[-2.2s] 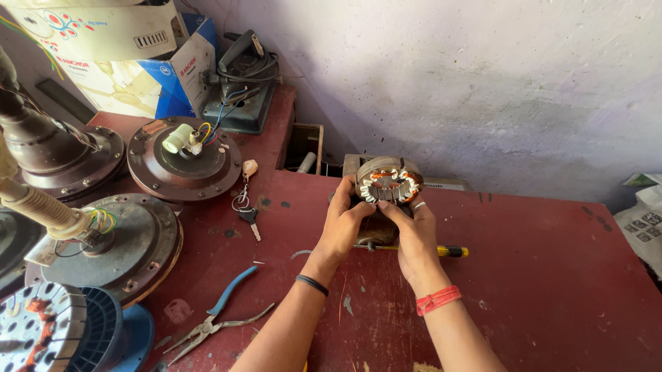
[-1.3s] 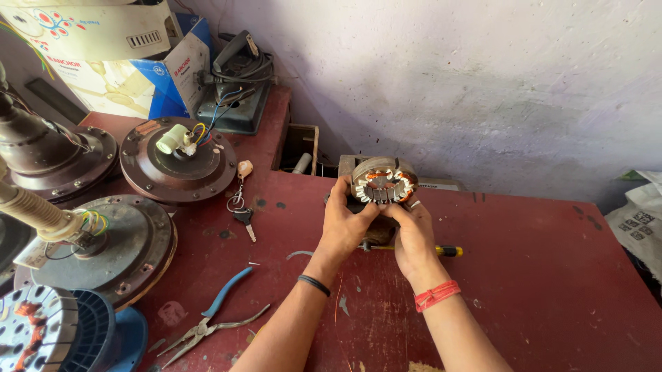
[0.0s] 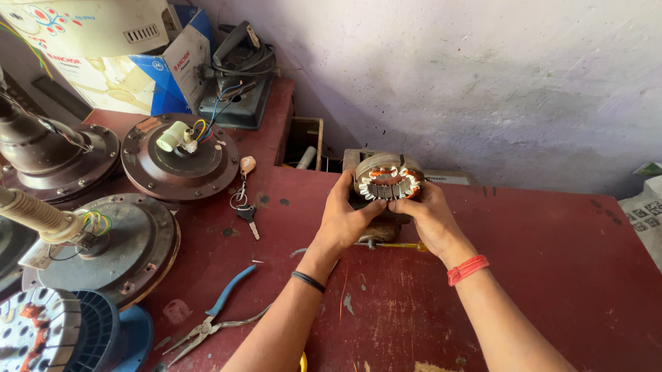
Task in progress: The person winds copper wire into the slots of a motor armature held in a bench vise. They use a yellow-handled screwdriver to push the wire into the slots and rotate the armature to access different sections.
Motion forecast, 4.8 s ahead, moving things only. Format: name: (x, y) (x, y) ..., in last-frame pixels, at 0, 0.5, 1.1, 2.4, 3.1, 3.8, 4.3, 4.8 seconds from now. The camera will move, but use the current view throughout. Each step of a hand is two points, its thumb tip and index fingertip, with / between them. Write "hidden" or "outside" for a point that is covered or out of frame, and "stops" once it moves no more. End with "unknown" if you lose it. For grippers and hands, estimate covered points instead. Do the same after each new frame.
yellow-handled scissors: (313, 310) (313, 310) (313, 310) (302, 320) (293, 313) stops
thin copper wire: (343, 291) (341, 287) (348, 292) (372, 236) (372, 204) (374, 203) (379, 205) (371, 205)
left hand: (383, 202)/(373, 178) (383, 204)/(371, 180) (386, 208)/(370, 181) (349, 286)/(355, 309) (370, 205)/(380, 231) (376, 200)/(388, 226) (375, 204)/(388, 224) (370, 203)/(379, 223)
right hand: (393, 204)/(387, 184) (389, 204)/(387, 186) (392, 206)/(387, 189) (375, 228)/(377, 217) (398, 201)/(410, 196) (402, 198)/(393, 183) (392, 204)/(386, 182) (389, 205)/(380, 179)

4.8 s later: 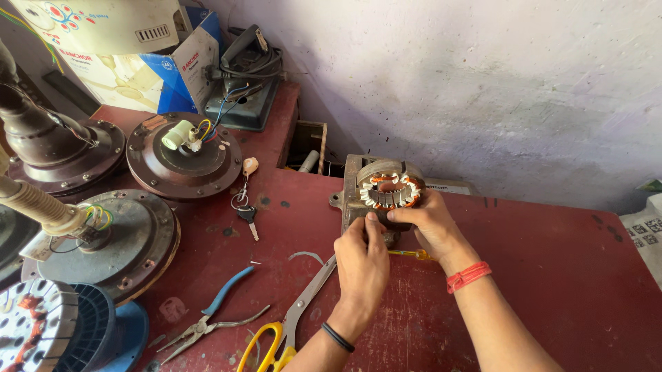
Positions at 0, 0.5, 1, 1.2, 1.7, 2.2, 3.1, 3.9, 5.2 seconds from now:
thin copper wire: (373, 214) (379, 218) (371, 223) (371, 224) (368, 237) (366, 249) (357, 258) hidden hidden
left hand: (373, 212)/(381, 232) (379, 217)/(389, 245) (367, 228)/(376, 261) (369, 236)/(372, 260) (378, 214)/(362, 172) (376, 205)/(370, 181) (373, 207)/(366, 180) (371, 211)/(362, 184) (373, 213)/(365, 187)

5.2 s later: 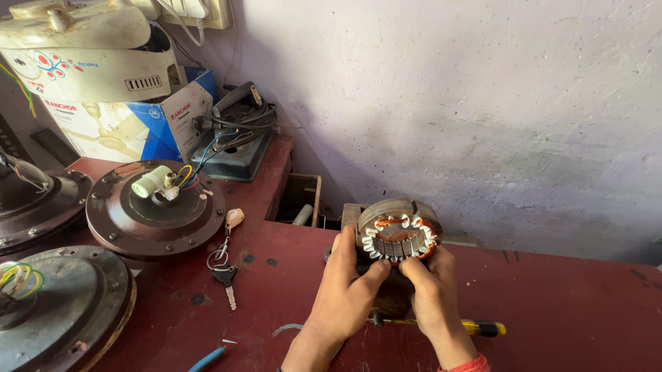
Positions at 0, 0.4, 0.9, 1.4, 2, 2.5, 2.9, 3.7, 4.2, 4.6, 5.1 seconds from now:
thin copper wire: hidden (368, 330) (366, 360) outside outside outside (398, 356) (380, 352) (382, 347) (368, 356) (371, 347)
left hand: (384, 264)/(372, 230) (391, 259)/(379, 230) (393, 263)/(380, 233) (392, 269)/(375, 238) (387, 258)/(383, 232) (388, 262)/(381, 231) (393, 262)/(378, 236) (403, 263)/(374, 235) (403, 265)/(372, 240) (387, 259)/(381, 236) (387, 243)/(368, 230)
right hand: (405, 260)/(393, 247) (477, 238)/(483, 227) outside/(375, 349) outside (392, 315)/(374, 292) (416, 281)/(396, 265) (394, 255)/(391, 235) (398, 274)/(386, 228) (398, 276)/(385, 225) (398, 280)/(385, 234) (414, 254)/(416, 212)

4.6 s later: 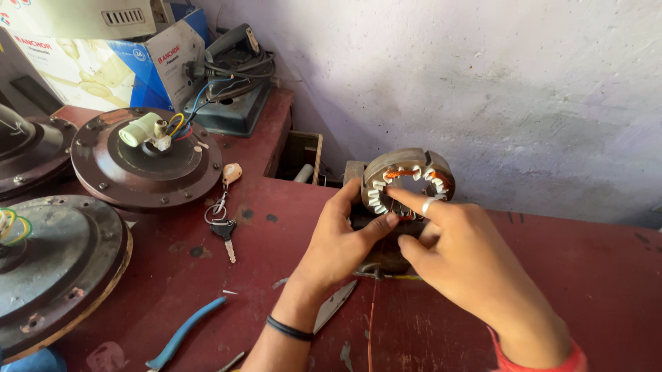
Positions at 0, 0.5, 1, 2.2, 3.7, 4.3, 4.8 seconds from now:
thin copper wire: (372, 315) (376, 307) (381, 310) (386, 233) (401, 219) (404, 229) (399, 235)
left hand: (396, 219)/(390, 196) (396, 203)/(376, 190) (396, 200)/(378, 194) (398, 245)/(370, 261) (407, 220)/(390, 257) (409, 234)/(394, 269) (409, 243)/(396, 272)
right hand: (406, 242)/(394, 194) (425, 215)/(428, 172) (411, 219)/(405, 192) (406, 226)/(402, 195) (424, 224)/(397, 189) (410, 225)/(396, 198) (400, 224)/(391, 195)

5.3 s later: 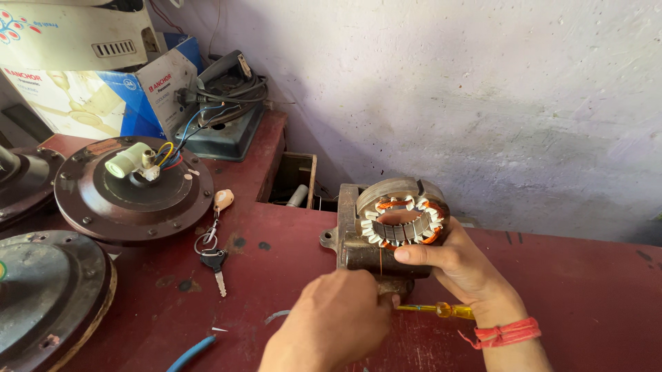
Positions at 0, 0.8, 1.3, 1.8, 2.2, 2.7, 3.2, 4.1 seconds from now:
thin copper wire: (381, 263) (371, 335) (367, 334) (368, 335) (370, 334) stops
left hand: (392, 300)/(373, 313) (391, 242)/(380, 211) (390, 243)/(376, 216) (395, 247)/(365, 213) (395, 244)/(369, 215) (398, 246)/(379, 217) (392, 246)/(385, 218) (393, 247)/(389, 218)
right hand: (399, 256)/(385, 222) (406, 250)/(394, 220) (408, 248)/(391, 222) (411, 244)/(393, 218) (411, 244)/(392, 219) (405, 252)/(393, 225) (401, 251)/(393, 225) (424, 343)/(401, 307)

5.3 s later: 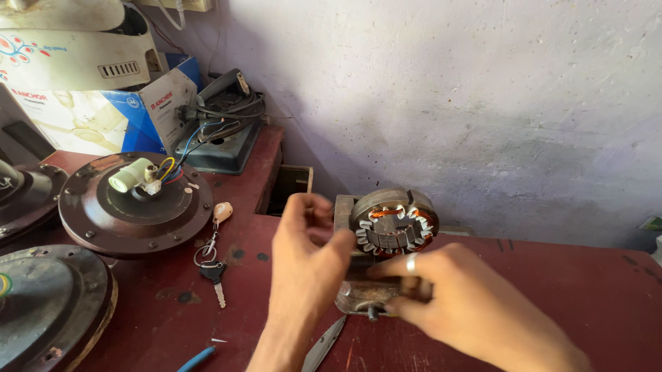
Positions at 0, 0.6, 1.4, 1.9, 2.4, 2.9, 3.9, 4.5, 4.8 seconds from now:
thin copper wire: (388, 284) (391, 272) (388, 259) (396, 248) (390, 263) (378, 266) (380, 267) (380, 257) (379, 259)
left hand: (349, 233)/(332, 208) (370, 354)/(356, 345) (384, 253)/(391, 280) (393, 244)/(400, 274) (391, 265)/(388, 301) (378, 270)/(371, 302) (378, 295)/(362, 307) (382, 269)/(368, 281) (384, 280)/(372, 287)
right hand: (388, 308)/(371, 284) (389, 301)/(385, 298) (457, 223)/(443, 208) (453, 197)/(410, 219) (407, 255)/(391, 224) (397, 266)/(384, 229) (395, 264)/(383, 231) (398, 263)/(387, 230) (393, 268)/(386, 231)

